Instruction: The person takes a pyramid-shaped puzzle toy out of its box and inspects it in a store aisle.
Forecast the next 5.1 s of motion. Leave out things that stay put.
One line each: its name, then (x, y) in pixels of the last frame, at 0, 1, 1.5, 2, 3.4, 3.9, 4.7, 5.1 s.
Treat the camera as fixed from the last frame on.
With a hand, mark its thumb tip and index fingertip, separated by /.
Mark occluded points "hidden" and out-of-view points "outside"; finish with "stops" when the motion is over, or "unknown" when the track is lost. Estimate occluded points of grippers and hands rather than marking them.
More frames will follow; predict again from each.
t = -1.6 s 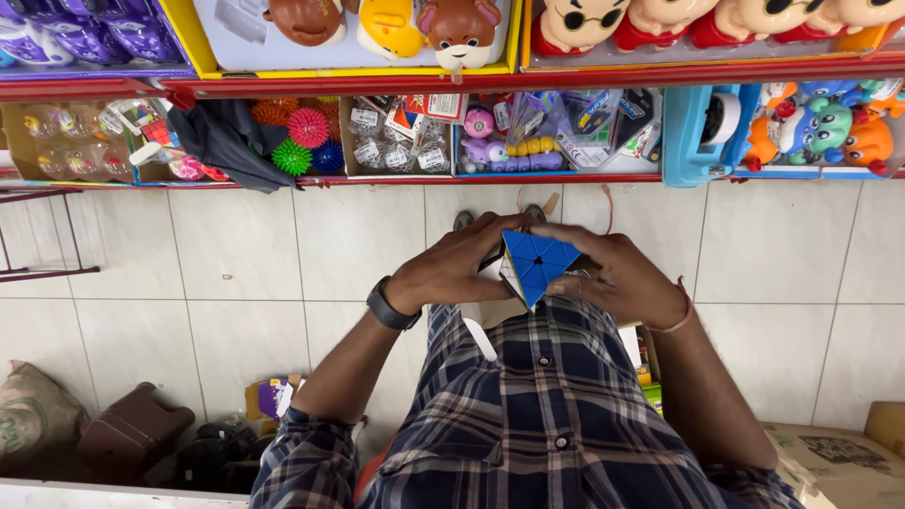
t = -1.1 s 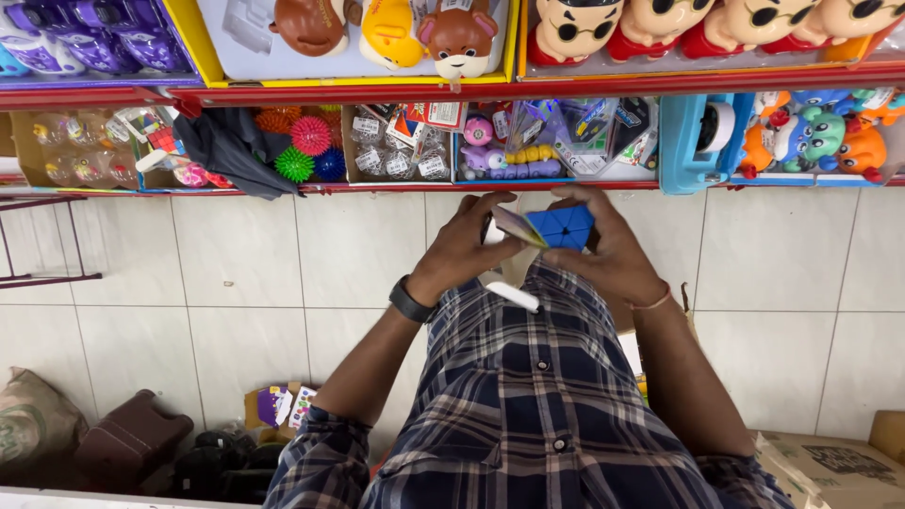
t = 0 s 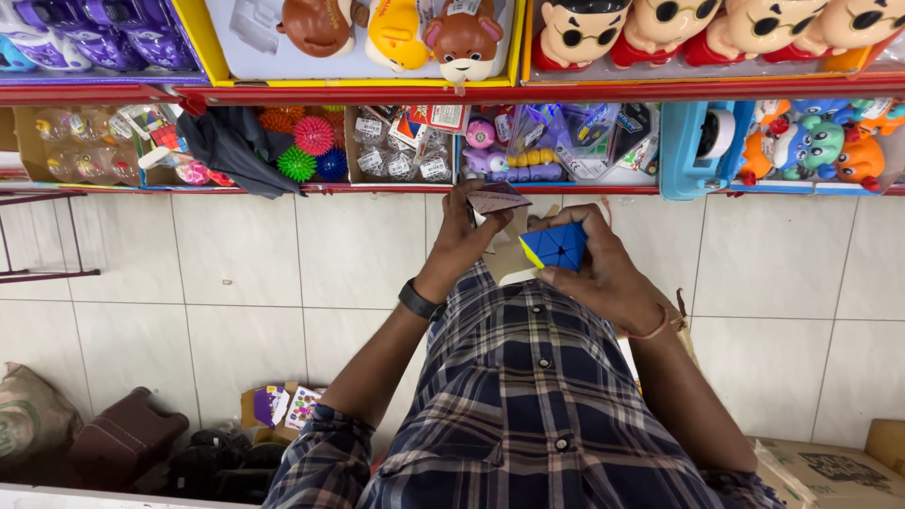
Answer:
multicolored pyramid puzzle: (554, 247) (541, 234) (543, 233) (542, 222) (539, 217) (541, 219) (545, 227) (542, 230)
small cardboard puzzle box: (503, 230) (512, 219) (511, 221) (508, 221) (531, 235) (536, 235) stops
left hand: (507, 217)/(479, 183) (508, 221)/(493, 173) (499, 215)/(484, 164) (498, 212)/(493, 178) (496, 200)/(513, 177) (502, 201)/(517, 183) (508, 219)/(527, 180) (514, 232)/(519, 172)
right hand: (542, 273)/(552, 230) (525, 254)/(562, 183) (524, 270)/(571, 176) (516, 274)/(587, 174) (542, 255)/(564, 182) (548, 259)/(563, 191) (561, 241)/(562, 203) (563, 241)/(558, 210)

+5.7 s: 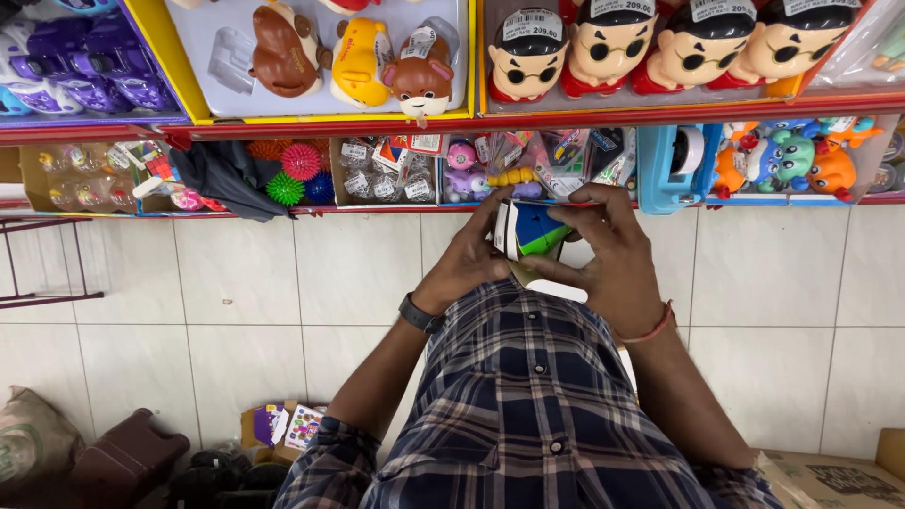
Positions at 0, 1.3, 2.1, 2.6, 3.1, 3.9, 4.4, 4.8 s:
multicolored pyramid puzzle: (539, 230) (556, 229) (585, 234) (579, 302) (555, 291) (567, 218) (521, 184) (511, 179)
small cardboard puzzle box: (518, 240) (519, 241) (512, 236) (518, 244) (503, 217) (477, 210) (483, 219) (488, 212)
left hand: (506, 271)/(509, 187) (506, 262)/(502, 191) (501, 265)/(495, 188) (501, 288)/(513, 197) (486, 260)/(475, 178) (468, 248)/(447, 184) (480, 242)/(458, 193) (487, 229)/(466, 183)
right hand: (525, 267)/(551, 214) (555, 276)/(570, 219) (569, 262)/(597, 219) (583, 336)/(557, 288) (563, 315)/(551, 274) (562, 230)/(573, 197) (514, 193)/(525, 163) (524, 195)/(521, 156)

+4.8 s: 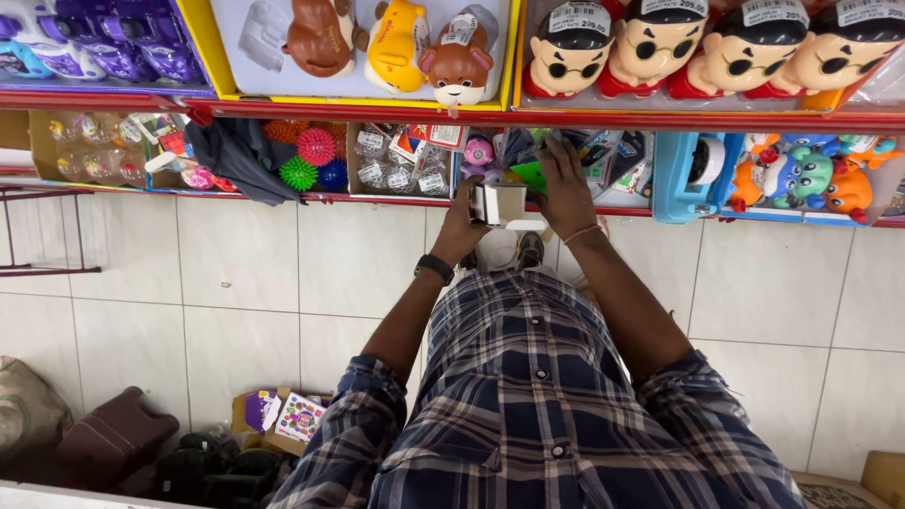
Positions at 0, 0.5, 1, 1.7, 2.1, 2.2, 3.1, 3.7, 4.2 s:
small cardboard puzzle box: (501, 206) (501, 204) (509, 214) (506, 216) (520, 215) stops
left hand: (498, 223)/(481, 176) (491, 217)/(472, 173) (499, 248)/(477, 180) (495, 204)/(485, 177) (508, 208)/(479, 174) (506, 207)/(480, 173) (508, 206)/(487, 213) (493, 214)/(478, 168) (501, 213)/(501, 171)
right hand: (537, 192)/(538, 152) (531, 196)/(538, 191) (536, 211)/(539, 216) (531, 218)/(540, 214) (529, 224)/(546, 207) (530, 224)/(547, 207) (542, 212)/(562, 201) (543, 225)/(559, 203) (540, 227)/(528, 209)

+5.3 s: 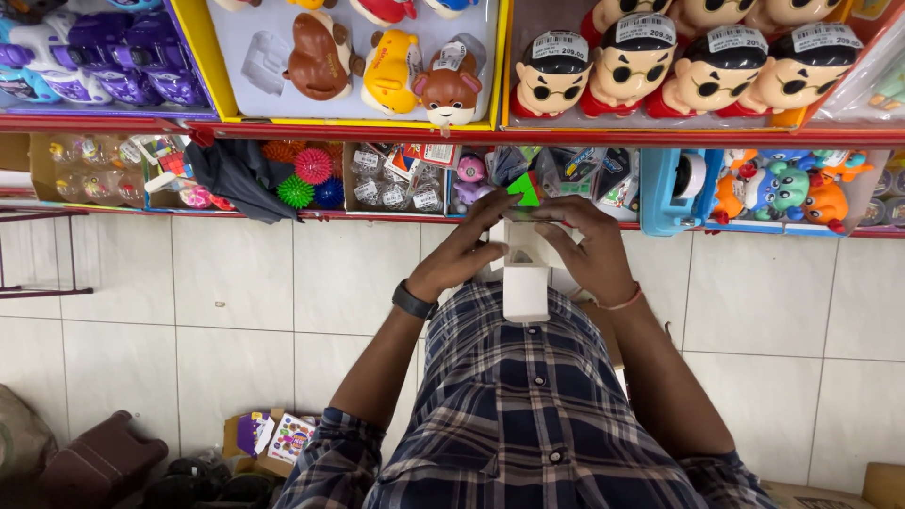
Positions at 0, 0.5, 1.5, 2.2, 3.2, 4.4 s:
multicolored pyramid puzzle: (523, 189) (523, 189) (516, 186) (524, 188) (494, 224) (512, 215)
small cardboard puzzle box: (523, 259) (523, 254) (483, 231) (479, 228) (497, 240) (498, 228)
left hand: (503, 253)/(516, 197) (510, 225)/(513, 214) (455, 210)/(453, 203) (452, 208)/(449, 200) (469, 206)/(475, 199) (478, 219)/(471, 192)
right hand: (538, 229)/(539, 210) (532, 219)/(531, 218) (519, 199)/(525, 156) (518, 199)/(533, 169) (494, 249)/(506, 191) (509, 240)/(526, 183)

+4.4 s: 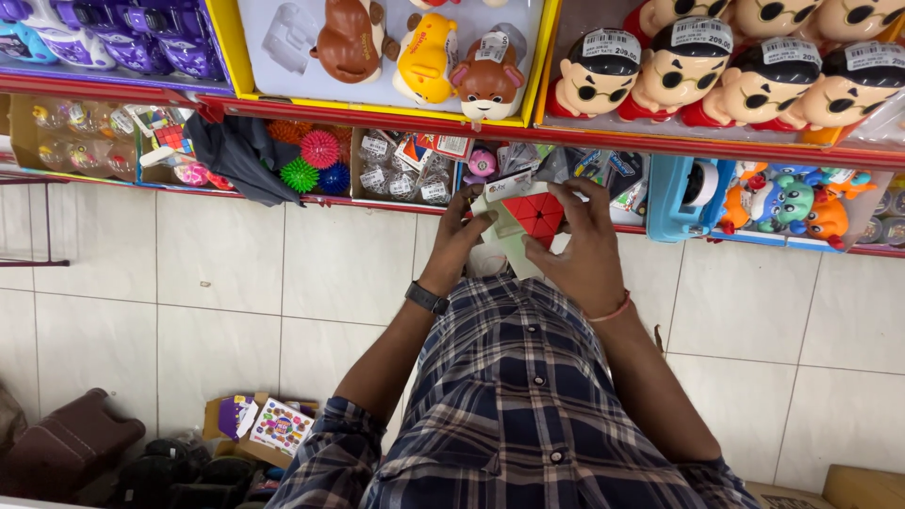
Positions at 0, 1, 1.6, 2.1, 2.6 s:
left hand: (491, 217)/(483, 188) (499, 218)/(488, 185) (501, 217)/(488, 183) (515, 223)/(501, 193) (508, 223)/(500, 193)
right hand: (525, 240)/(548, 184) (531, 255)/(547, 189) (530, 239)/(564, 195) (536, 232)/(571, 209) (541, 231)/(553, 214)

